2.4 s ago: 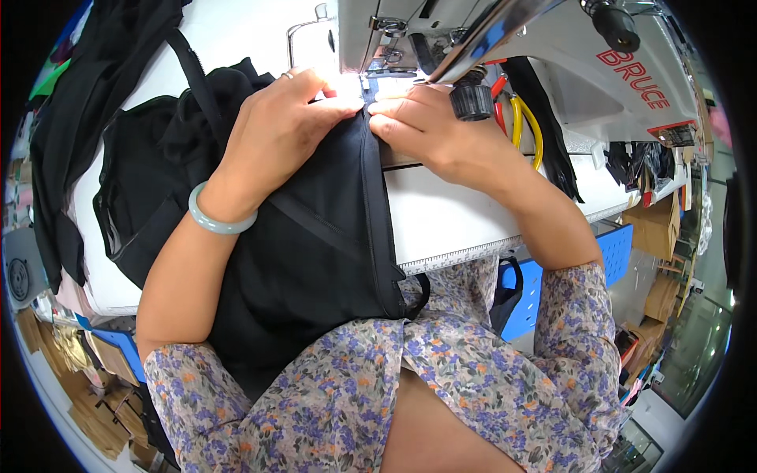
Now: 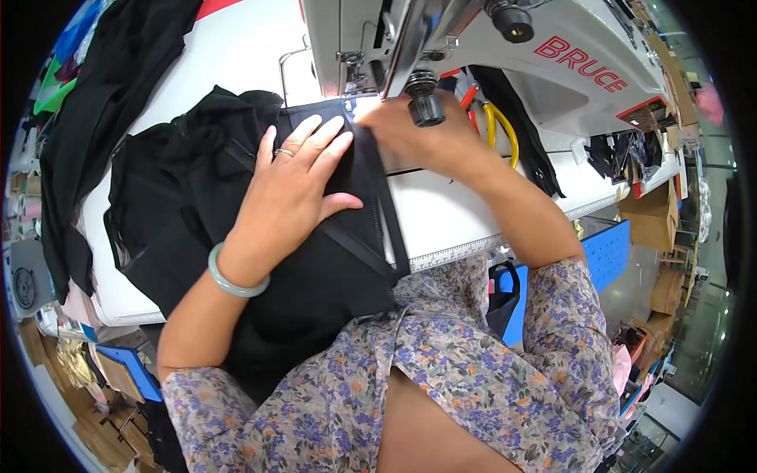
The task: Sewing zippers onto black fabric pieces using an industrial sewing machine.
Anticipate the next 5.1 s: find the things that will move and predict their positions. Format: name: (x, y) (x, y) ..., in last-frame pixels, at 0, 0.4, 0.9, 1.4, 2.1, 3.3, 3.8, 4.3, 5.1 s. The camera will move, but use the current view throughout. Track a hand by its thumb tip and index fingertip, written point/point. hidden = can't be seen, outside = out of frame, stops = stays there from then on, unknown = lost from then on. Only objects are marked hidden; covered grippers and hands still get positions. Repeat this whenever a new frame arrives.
black garment: (278, 254) (274, 263) (271, 256) (272, 254) (270, 247) (269, 263) (272, 235) (240, 217) (274, 229)
black zipper: (382, 195) (387, 194) (384, 193) (377, 199) (378, 192) (388, 201) (382, 179) (382, 183) (377, 156)
left hand: (352, 201)/(343, 139) (343, 184)/(334, 128) (349, 177)/(352, 133) (339, 171)/(343, 137) (343, 168)/(347, 137) (356, 203)/(359, 142) (333, 145)/(343, 128) (345, 203)/(346, 160) (338, 148)/(352, 127)
right hand: (396, 137)/(370, 122) (389, 144)/(368, 136) (389, 145)/(376, 138) (381, 141)/(371, 136) (372, 132)/(356, 124) (388, 160)/(379, 153) (382, 133)/(370, 126) (393, 153)/(382, 150) (378, 133)/(374, 129)

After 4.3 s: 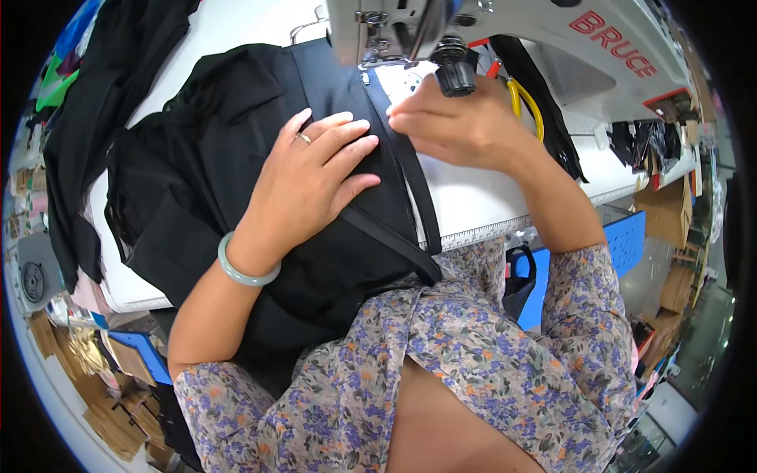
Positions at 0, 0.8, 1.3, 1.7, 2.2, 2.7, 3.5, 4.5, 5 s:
black garment: (254, 195) (291, 207) (284, 212) (266, 195) (233, 181) (217, 175) (221, 167) stops
black zipper: (406, 160) (400, 131) (381, 101) (381, 101) (388, 95) (395, 90) (400, 105) (394, 171) (380, 139)
left hand: (366, 180)/(368, 135) (359, 123)/(374, 100) (291, 163)/(300, 128) (336, 297)/(322, 286) (222, 204)/(173, 208) unknown
right hand: (418, 129)/(406, 125) (402, 108)/(397, 103) (408, 250)/(398, 213) (354, 256)/(348, 249) (437, 87)/(457, 65) (353, 257)/(349, 253) (460, 191)/(421, 171) (418, 156)/(412, 148) (405, 115)/(385, 103)

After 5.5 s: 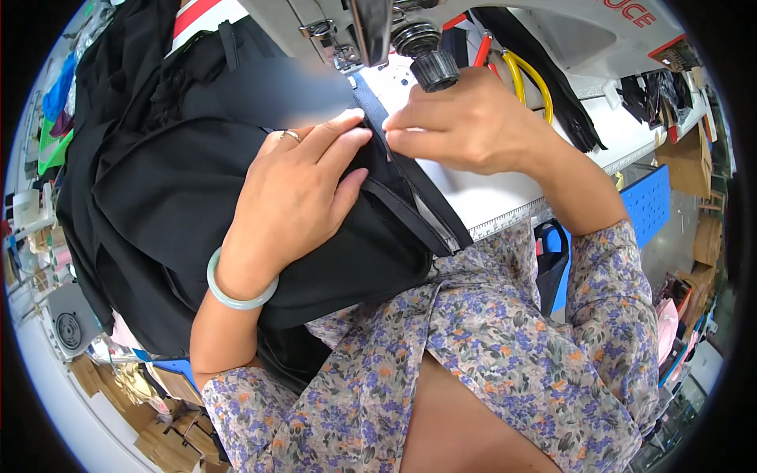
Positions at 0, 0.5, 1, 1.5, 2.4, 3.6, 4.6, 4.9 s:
black garment: (225, 189) (229, 180) (198, 163) (205, 170) (197, 190) (164, 127) (212, 76) (259, 104)
black zipper: (400, 160) (401, 180) (399, 136) (403, 153) (388, 168) (365, 123) (443, 83) (443, 83)
left hand: (355, 173)/(361, 138) (373, 175)/(373, 147) (365, 168)/(349, 152) (384, 199)/(363, 134) (364, 195)/(366, 156) (305, 111)/(323, 91) (252, 154)/(219, 108) (173, 149)/(145, 144)
right hand: (421, 138)/(403, 135) (420, 155)/(407, 149) (385, 103)/(376, 101) (418, 134)/(396, 128) (413, 168)/(395, 154) (368, 95)/(357, 92) (293, 89)/(298, 88) (403, 216)/(403, 206)

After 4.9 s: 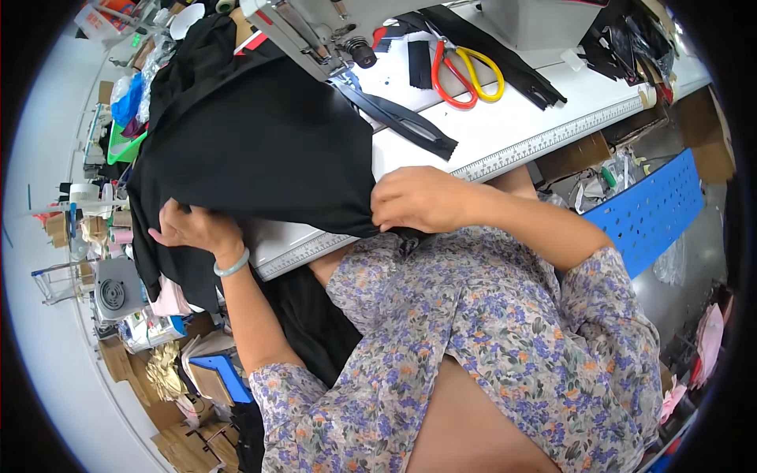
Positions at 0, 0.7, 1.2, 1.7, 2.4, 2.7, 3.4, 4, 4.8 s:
black garment: (260, 148) (293, 175) (260, 173) (246, 170) (238, 180) (247, 177) (244, 177) (248, 155) (248, 163)
black zipper: (384, 112) (384, 112) (391, 121) (364, 122) (356, 139) (366, 111) (358, 145) (366, 118) (363, 131)
left hand: (208, 184)/(185, 179) (294, 150)/(276, 158) (342, 112)/(348, 101) (346, 163)/(347, 151) (335, 153)/(348, 139) (345, 162)/(360, 142) (351, 154)/(353, 131) (346, 129)/(353, 120) (347, 152)/(363, 135)
right hand: (388, 232)/(389, 223) (389, 216)/(387, 208) (391, 229)/(383, 215) (397, 245)/(384, 232) (378, 116)/(356, 116) (383, 97)/(366, 95) (388, 134)/(372, 133) (386, 111)/(376, 111) (399, 120)/(382, 120)

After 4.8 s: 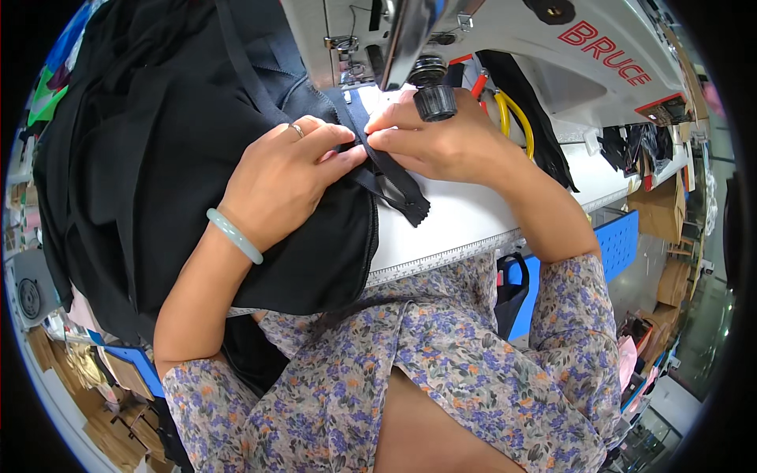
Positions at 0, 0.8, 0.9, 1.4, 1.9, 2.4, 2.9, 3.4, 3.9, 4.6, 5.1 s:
black garment: (189, 154) (165, 176) (160, 178) (150, 174) (157, 177) (159, 176) (163, 177) (165, 179) (162, 171) (171, 169) (171, 162)
black zipper: (373, 154) (358, 142) (364, 142) (347, 128) (352, 139) (357, 138) (360, 142) (358, 132) (366, 154) (369, 183) (369, 182)
red and yellow scissors: (497, 110) (476, 106) (486, 104) (418, 214) (416, 223) (415, 204) (415, 204) (463, 152) (506, 125) stops
left hand: (330, 166)/(355, 151) (353, 179)/(349, 146) (351, 169)/(347, 137) (341, 158)/(342, 129) (342, 153)/(344, 126) (341, 150)/(347, 123) (342, 151)/(347, 126) (344, 158)/(345, 124) (337, 178)/(343, 142) (335, 209)/(351, 169) (335, 189)/(346, 161)
right hand: (399, 141)/(385, 139) (479, 122)/(491, 90) (489, 113)/(498, 74) (423, 209)/(410, 174) (417, 222)/(402, 196) (413, 193)/(402, 179) (411, 194)/(400, 182) (450, 163)/(451, 126) (405, 124)/(374, 114) (393, 179)/(381, 167) (393, 178)/(385, 169)

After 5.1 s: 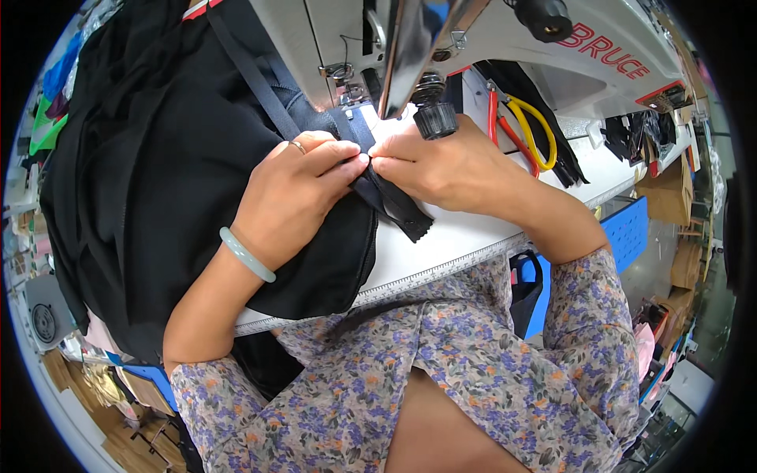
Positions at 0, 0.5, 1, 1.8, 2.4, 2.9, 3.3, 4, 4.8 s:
black garment: (189, 171) (190, 147) (163, 175) (163, 166) (143, 175) (141, 268) (176, 295) (128, 329) (215, 272)
black zipper: (378, 180) (378, 162) (351, 172) (346, 148) (325, 143) (173, 241) (222, 232) (231, 193) (244, 150)
left hand: (347, 189)/(356, 162) (328, 158)/(347, 142) (320, 168)/(334, 150) (310, 134)/(318, 125) (289, 152)/(294, 125) (242, 311)/(231, 286) (273, 313)/(298, 298) (107, 452)/(83, 409) (197, 154)/(207, 125)
right hand: (402, 175)/(393, 167) (389, 150)/(378, 144) (376, 160)/(373, 155) (356, 131)/(381, 121) (361, 137)/(349, 128) (261, 209)/(216, 232) (212, 154)/(179, 167) (173, 176)/(143, 175) (323, 328)/(298, 314)

